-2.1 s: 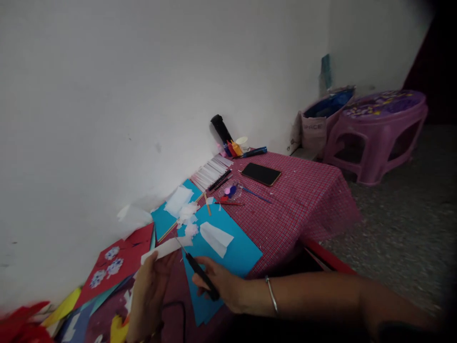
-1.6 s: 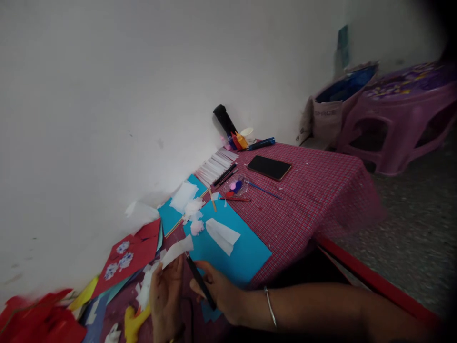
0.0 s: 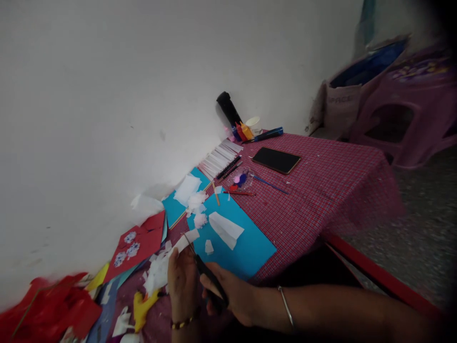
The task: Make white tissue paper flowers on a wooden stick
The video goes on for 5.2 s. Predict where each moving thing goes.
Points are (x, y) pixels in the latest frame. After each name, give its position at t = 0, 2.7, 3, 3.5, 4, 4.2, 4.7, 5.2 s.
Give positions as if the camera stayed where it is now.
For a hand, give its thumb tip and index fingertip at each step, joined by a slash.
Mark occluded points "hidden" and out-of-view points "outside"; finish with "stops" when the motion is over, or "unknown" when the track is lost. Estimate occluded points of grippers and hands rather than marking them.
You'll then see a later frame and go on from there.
black-handled scissors: (206, 272) (210, 268) (206, 270) (208, 269) (207, 265) (219, 224) (254, 212) (261, 208)
folded white tissue paper strip: (186, 239) (185, 250) (173, 247) (182, 255) (173, 255) (172, 256) (196, 250) (195, 241)
left hand: (182, 244)/(190, 231) (184, 252)/(185, 255) (176, 252)/(173, 254) (188, 252)/(183, 258) (180, 255)/(180, 257) (175, 257)/(175, 262) (195, 246)/(202, 243) (191, 231)/(199, 236)
right hand: (200, 276)/(200, 280) (205, 275)/(207, 278) (202, 278)/(206, 286) (202, 279)/(205, 281) (203, 267)/(205, 278) (228, 245)/(217, 231) (248, 225)/(241, 221) (203, 240)/(201, 240)

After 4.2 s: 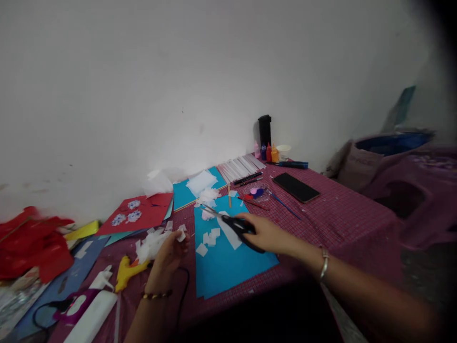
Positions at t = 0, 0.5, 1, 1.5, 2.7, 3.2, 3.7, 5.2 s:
black-handled scissors: (230, 222) (263, 224) (269, 222) stops
folded white tissue paper strip: (181, 232) (202, 235) (205, 227) (207, 221) (209, 223) (210, 223) (212, 226) (212, 227)
left hand: (184, 234)/(183, 238) (203, 232)/(209, 232) (207, 217)/(210, 224) (210, 221)/(213, 218) (211, 225)/(211, 230) (210, 223)/(209, 228) (212, 228)/(208, 232) (214, 227)/(212, 233)
right hand: (243, 239)/(234, 225) (262, 230)/(255, 225) (212, 229)/(211, 229) (214, 218)/(216, 218) (214, 223)/(213, 224) (213, 224)/(214, 226) (213, 226)/(211, 221) (213, 226)/(213, 225)

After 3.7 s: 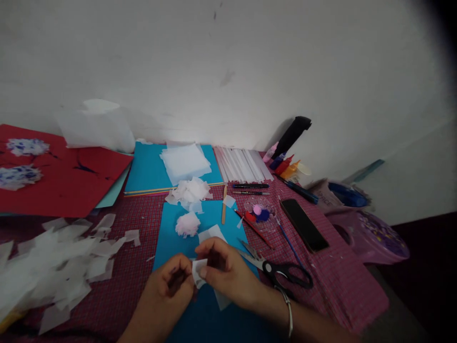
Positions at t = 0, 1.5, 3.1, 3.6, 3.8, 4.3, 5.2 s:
folded white tissue paper strip: (199, 272) (199, 274) (149, 279) (161, 277) (167, 276) (181, 273) hidden
small white tissue paper squares: (185, 280) (185, 280) (185, 280) (182, 279) (182, 277) (183, 272) (221, 186)
left hand: (198, 278)/(190, 284) (203, 275)/(195, 284) (156, 280)/(155, 280) (160, 294)/(183, 279) (165, 289)/(176, 293) (187, 259)/(182, 263) (197, 176)/(194, 181)
right hand: (201, 272)/(199, 259) (201, 271)/(201, 269) outside (191, 291)/(185, 271) (190, 274)/(185, 277) (186, 268)/(181, 252) (214, 190)/(212, 190)

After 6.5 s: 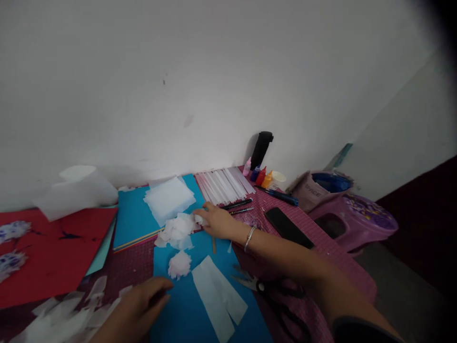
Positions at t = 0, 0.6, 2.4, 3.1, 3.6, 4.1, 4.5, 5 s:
small white tissue paper squares: (199, 219) (200, 210) (214, 209) hidden hidden (211, 229) (200, 217) (201, 214)
left hand: (170, 296)/(175, 297) (174, 222)/(177, 218) (209, 205)/(224, 199) (205, 217)/(201, 226) (202, 204)/(200, 196) (204, 211)/(212, 201) (198, 227)/(199, 227) (185, 224)/(187, 226)
right hand: (208, 225)/(197, 215) (204, 210)/(203, 209) (211, 191)/(199, 194) (199, 200)/(190, 201) (204, 200)/(192, 203) unknown

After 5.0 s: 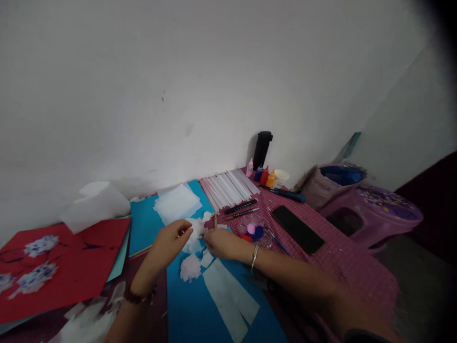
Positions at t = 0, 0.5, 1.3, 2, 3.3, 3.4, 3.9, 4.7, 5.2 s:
small white tissue paper squares: (207, 218) (204, 215) (219, 228) (207, 219) (204, 211) (204, 210) (204, 211) (204, 216) (209, 207)
left hand: (192, 228)/(194, 230) (205, 219)/(207, 222) (196, 216)/(194, 221) (209, 217)/(209, 215) (200, 211)/(197, 212) (200, 212)/(197, 213) (197, 217)/(199, 212) (205, 212)/(202, 217) (199, 217)/(198, 219)
right hand: (211, 245)/(208, 246) (210, 217)/(206, 215) (221, 220)/(216, 218) (210, 218)/(213, 218) (210, 211)/(212, 213) (209, 208)/(208, 217) (206, 210)/(209, 214) (211, 216)/(206, 213) (212, 206)/(214, 211)

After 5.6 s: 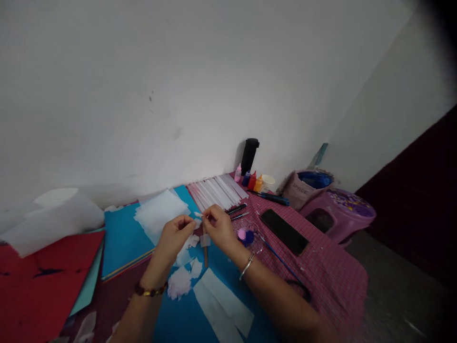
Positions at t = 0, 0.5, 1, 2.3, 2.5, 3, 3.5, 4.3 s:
small white tissue paper squares: (198, 218) (195, 223) (197, 220) (194, 225) (193, 227) (193, 227) (193, 220) (197, 220)
left hand: (196, 223)/(194, 228) (191, 218)/(191, 227) (185, 222)/(183, 219) (193, 222)/(193, 227) (192, 222)/(193, 226) (191, 221)/(193, 219) (187, 224)/(193, 226) (195, 223)/(198, 220)
right hand: (204, 218)/(203, 219) (204, 223)/(199, 223) (201, 220)/(201, 222) (198, 222)/(198, 223) stops

